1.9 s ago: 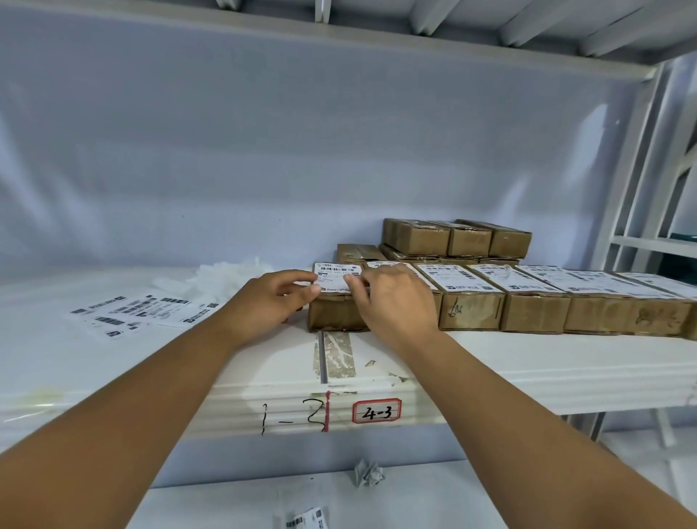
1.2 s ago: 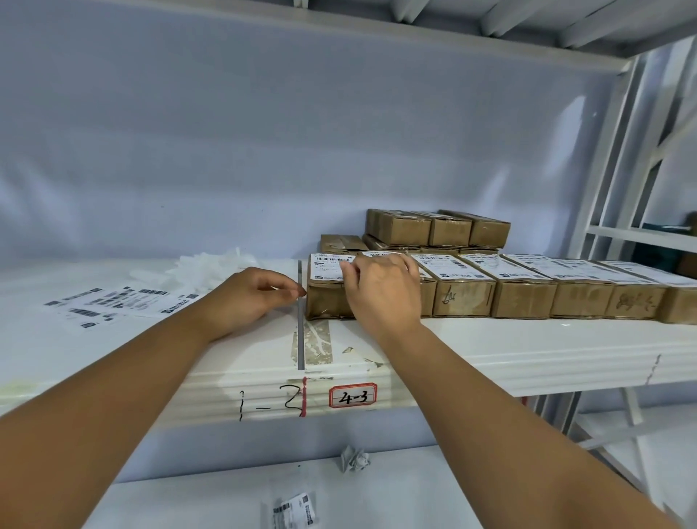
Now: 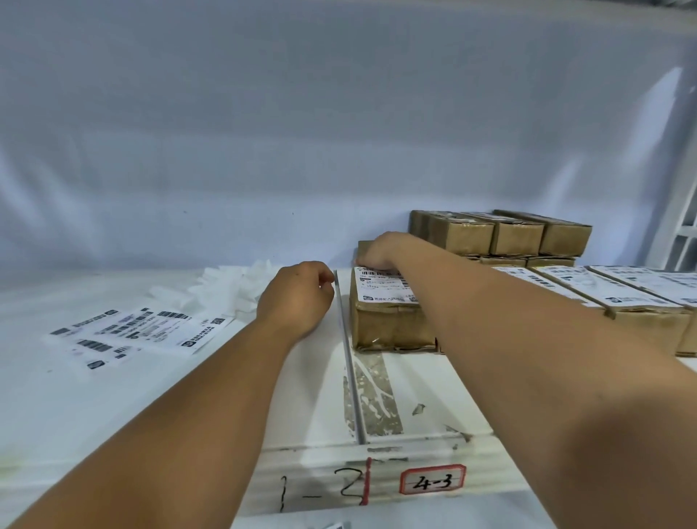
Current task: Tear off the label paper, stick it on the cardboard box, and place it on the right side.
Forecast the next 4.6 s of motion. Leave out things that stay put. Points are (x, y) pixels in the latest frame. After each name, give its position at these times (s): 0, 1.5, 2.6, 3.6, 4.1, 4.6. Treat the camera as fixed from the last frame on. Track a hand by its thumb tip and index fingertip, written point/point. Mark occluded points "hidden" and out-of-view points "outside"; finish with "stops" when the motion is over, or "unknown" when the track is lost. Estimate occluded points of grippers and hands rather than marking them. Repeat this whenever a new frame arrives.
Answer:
small brown cardboard box: (366, 254) (256, 300) (237, 336) (249, 335) (238, 339) (223, 419)
white printed shipping label: hidden hidden hidden hidden (169, 223) (293, 227)
left hand: (322, 279)/(333, 277) (202, 344)/(214, 337) (193, 335)/(191, 345) (127, 323)/(159, 294) (153, 306)/(171, 256) (233, 314)/(268, 277)
right hand: (349, 269)/(368, 276) (239, 278)/(288, 262) (221, 342)/(276, 292) (241, 322)/(273, 292) (240, 316)/(268, 285) (276, 266)/(286, 244)

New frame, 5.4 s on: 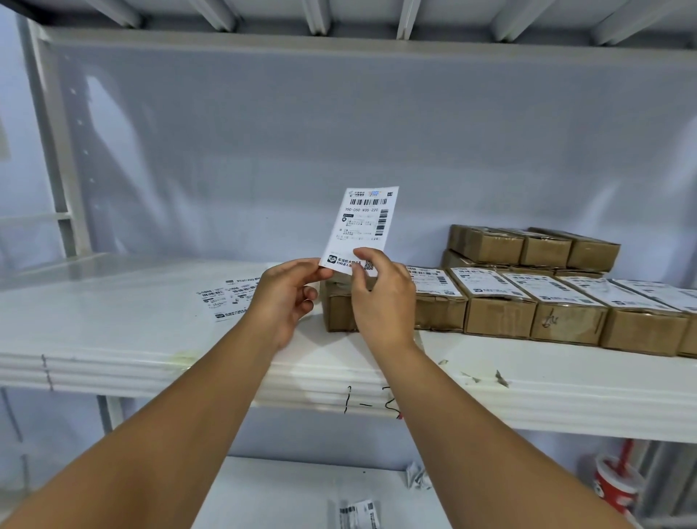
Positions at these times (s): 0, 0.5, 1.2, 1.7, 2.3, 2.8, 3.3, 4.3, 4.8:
white printed shipping label: (360, 229) (362, 230) (357, 234) (344, 254) (351, 255) (389, 248) (391, 208) (358, 221) (350, 236)
white label backing paper: hidden hidden hidden hidden (304, 262) (246, 261) (292, 240) (254, 272) (254, 272)
left hand: (318, 265)/(327, 262) (324, 269)/(334, 273) (327, 274)/(323, 276) (339, 275)/(345, 278) (282, 275)/(290, 269) (217, 291)/(219, 283) (282, 242)/(265, 233) (346, 246)/(342, 239) (332, 255)/(338, 254)
right hand: (357, 263)/(355, 247) (359, 263)/(356, 246) (347, 267)/(347, 262) (343, 267)/(340, 273) (393, 251)/(383, 258) (431, 252)/(415, 259) (393, 244)/(381, 252) (355, 261)/(368, 251) (378, 237)/(367, 236)

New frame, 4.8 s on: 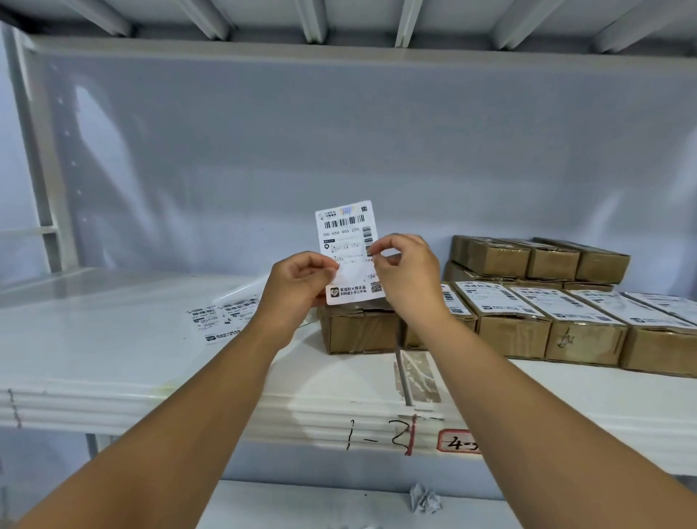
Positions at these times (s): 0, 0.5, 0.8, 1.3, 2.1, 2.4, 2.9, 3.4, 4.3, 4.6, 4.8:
white printed shipping label: (350, 252) (354, 262) (352, 273) (350, 274) (352, 278) (349, 280) (349, 290) (348, 295) stops
left hand: (331, 272)/(337, 271) (331, 278)/(340, 278) (338, 279)/(344, 283) (335, 284)/(344, 285) (340, 288)/(347, 290) (337, 287)/(328, 263) (335, 286)/(341, 288) (331, 290)/(345, 289) (365, 302)/(368, 298) (371, 318)/(360, 295) (377, 318)/(364, 297)
right hand: (380, 252)/(368, 251) (377, 264)/(369, 259) (376, 274)/(370, 268) (376, 280)/(368, 272) (369, 290)/(367, 276) (369, 291)/(367, 279) (374, 290)/(371, 293) (376, 290)/(371, 283) (358, 298)/(341, 289) (369, 299)/(361, 298) (368, 292)/(361, 290)

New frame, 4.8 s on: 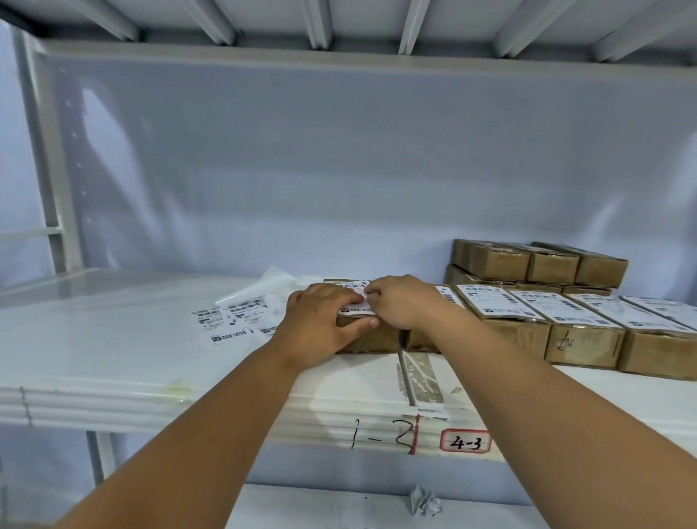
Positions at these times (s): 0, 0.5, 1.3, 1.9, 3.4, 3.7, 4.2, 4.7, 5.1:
small brown cardboard box: (366, 321) (378, 317) (395, 320) (399, 323) (404, 319) stops
small brown cardboard box: (491, 260) (491, 260) (491, 260) (491, 260) (473, 258) (473, 259) (407, 226) (295, 255) (298, 296)
white printed shipping label: (355, 297) (376, 297) (392, 298) (395, 301) stops
left hand: (381, 319)/(367, 299) (369, 319)/(363, 294) (369, 305)/(364, 301) (345, 309)/(357, 303) (387, 253)/(391, 275) (387, 251)/(391, 274) (334, 291)/(344, 289) (279, 311)/(277, 318) (260, 302)/(247, 295)
right hand: (371, 293)/(364, 291) (411, 297)/(423, 311) (406, 307)/(424, 299) (410, 304)/(424, 313) (468, 266)/(472, 245) (476, 260)/(483, 243) (402, 229)/(416, 204) (278, 270)/(298, 237) (276, 299)/(297, 274)

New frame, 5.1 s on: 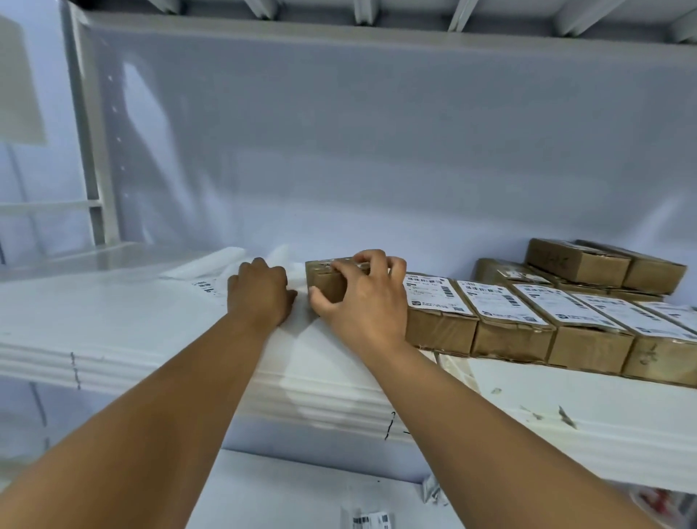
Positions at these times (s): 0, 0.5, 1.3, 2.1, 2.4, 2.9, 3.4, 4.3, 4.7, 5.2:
small brown cardboard box: (335, 284) (331, 293) (363, 290) (358, 308) stops
white printed shipping label: hidden hidden hidden (346, 248) (347, 232) (341, 229) (366, 215) (347, 213) (321, 247) (341, 253)
left hand: (291, 286)/(278, 279) (243, 301)/(241, 290) (252, 284)/(272, 240) (320, 248)/(335, 238) (348, 259)/(339, 250) (331, 266)/(340, 253) (328, 268)/(339, 257) (327, 266)/(327, 270) (332, 271)/(329, 275) (318, 260)/(317, 263)
right hand: (312, 286)/(333, 261) (308, 306)/(334, 276) (326, 300)/(341, 275) (361, 257)/(364, 229) (366, 254)/(360, 255) (368, 258)/(381, 242) (382, 256)/(379, 245) (351, 267)/(348, 261) (332, 268)/(332, 272) (367, 255)/(358, 262)

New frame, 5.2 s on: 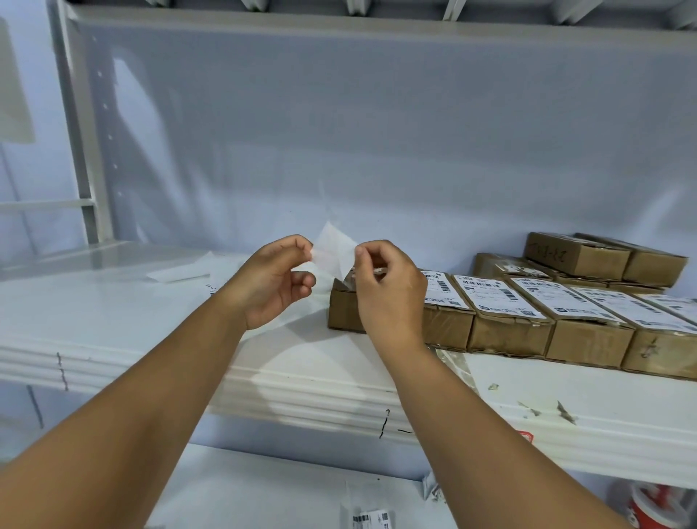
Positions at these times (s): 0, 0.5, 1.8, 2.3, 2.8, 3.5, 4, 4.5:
white printed shipping label: (334, 247) (341, 231) (340, 230) (355, 222) (353, 217) (368, 243) (367, 256) (368, 258)
white label backing paper: (317, 254) (289, 231) hidden hidden hidden hidden hidden hidden
left hand: (311, 254)/(309, 257) (263, 241)/(272, 239) unknown
right hand: (361, 249)/(351, 256) (390, 238)/(378, 249) (345, 262)/(345, 248) (346, 261)/(359, 238) (376, 226)/(385, 218) (394, 249)/(392, 244) (397, 257)/(386, 257) (393, 259)/(385, 262)

